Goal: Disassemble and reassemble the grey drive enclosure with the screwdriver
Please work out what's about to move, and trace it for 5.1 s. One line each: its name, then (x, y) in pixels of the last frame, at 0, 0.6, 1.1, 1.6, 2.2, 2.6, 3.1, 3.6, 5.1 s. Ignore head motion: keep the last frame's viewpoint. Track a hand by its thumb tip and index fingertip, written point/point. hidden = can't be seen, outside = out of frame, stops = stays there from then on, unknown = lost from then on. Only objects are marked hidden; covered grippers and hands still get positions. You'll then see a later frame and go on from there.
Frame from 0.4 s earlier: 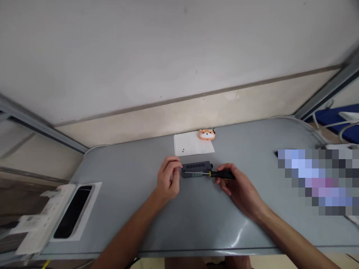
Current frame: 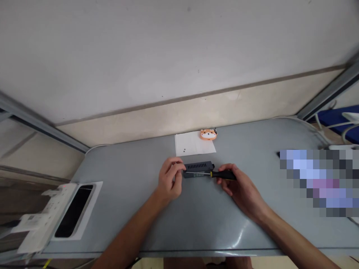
black and yellow screwdriver: (215, 174) (215, 174) (215, 174) (215, 173) (214, 173) (219, 169) (208, 152) (205, 154) (218, 158)
tiny black screw: (185, 149) (185, 149) (185, 149) (185, 149) (185, 149) (185, 149) (185, 149) (185, 149) (189, 159)
left hand: (177, 168)/(186, 171) (178, 169)/(186, 173) (178, 169)/(187, 172) (177, 169)/(187, 172) (177, 170)/(186, 173) (179, 172)/(188, 173) (186, 174)/(190, 173) (184, 166)/(186, 163) (186, 165)/(190, 166)
right hand: (230, 163)/(219, 172) (231, 163)/(220, 171) (230, 162)/(219, 171) (230, 163)/(220, 171) (230, 163)/(218, 171) (236, 157)/(225, 165) (212, 148)/(207, 152) (209, 152)/(206, 154) (239, 145)/(222, 155)

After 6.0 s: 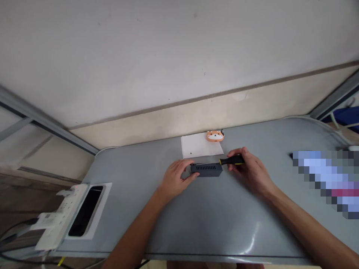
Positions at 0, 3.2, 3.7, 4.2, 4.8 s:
black and yellow screwdriver: (223, 161) (230, 163) (229, 164) (213, 148) (217, 149)
right hand: (242, 147)/(228, 158) (249, 150)/(236, 159) (248, 151)/(235, 159) (220, 140)/(213, 148) (225, 140)/(218, 148)

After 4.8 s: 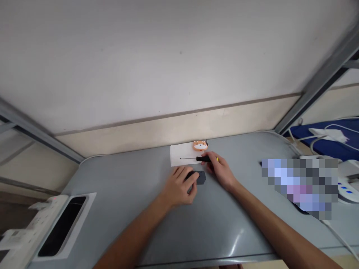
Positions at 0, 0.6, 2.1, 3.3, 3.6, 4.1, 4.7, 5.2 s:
black and yellow screwdriver: (201, 158) (227, 169) (227, 170) (226, 170) (226, 170) (227, 169) stops
tiny black screw: (181, 158) (202, 168) hidden hidden hidden hidden hidden hidden
left hand: (192, 181)/(199, 175) (190, 181)/(199, 175) (191, 182)/(202, 170) (192, 180)/(202, 166) (192, 180)/(203, 167) (192, 180)/(204, 167) (191, 181)/(203, 170) (192, 182)/(204, 171)
right hand: (207, 150)/(202, 157) (239, 158)/(232, 166) (236, 160)/(233, 168) (237, 159)/(231, 168) (237, 159)/(231, 167) (236, 158)/(232, 166) (236, 159)/(231, 167) (234, 158)/(229, 165)

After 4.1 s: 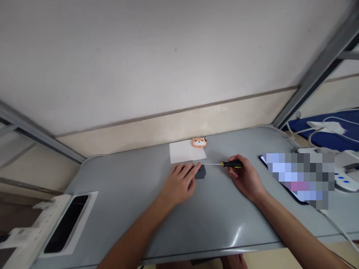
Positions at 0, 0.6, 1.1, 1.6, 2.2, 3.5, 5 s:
black and yellow screwdriver: (225, 164) (224, 164) (223, 162) (220, 166) (234, 164) (232, 185) (225, 187)
left hand: (192, 176)/(202, 162) (190, 177)/(202, 166) (192, 178)/(203, 167) (192, 178)/(202, 166) (190, 172)/(189, 166) (186, 169)/(191, 167) (187, 169)/(192, 167)
right hand: (234, 153)/(231, 161) (233, 153)/(229, 162) (232, 153)/(227, 160) (228, 156)/(227, 162) (247, 156)/(237, 163) (245, 172)/(236, 184) (237, 175)/(229, 187)

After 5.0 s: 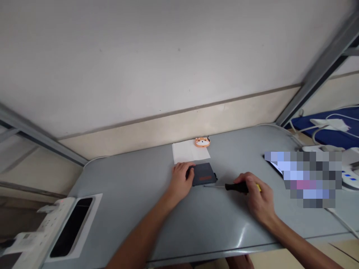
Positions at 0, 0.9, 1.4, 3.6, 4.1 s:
grey drive enclosure: (203, 174) (202, 174) (202, 174) (196, 182) (191, 186)
black and yellow screwdriver: (232, 187) (220, 186) (227, 180) hidden (211, 167)
tiny black screw: hidden hidden hidden (206, 164) (190, 166)
left hand: (191, 169)/(196, 167) (191, 169)/(196, 167) (203, 180)/(205, 175) (186, 172)/(192, 167) (182, 170)/(190, 172)
right hand: (244, 175)/(235, 186) (230, 173)/(223, 185) (240, 167)/(235, 176) unknown

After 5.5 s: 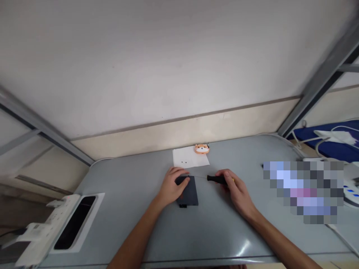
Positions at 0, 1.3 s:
black and yellow screwdriver: (211, 178) (220, 177)
left hand: (187, 177)/(190, 174) (179, 167)/(181, 168)
right hand: (224, 171)/(216, 179) (232, 166)/(224, 174)

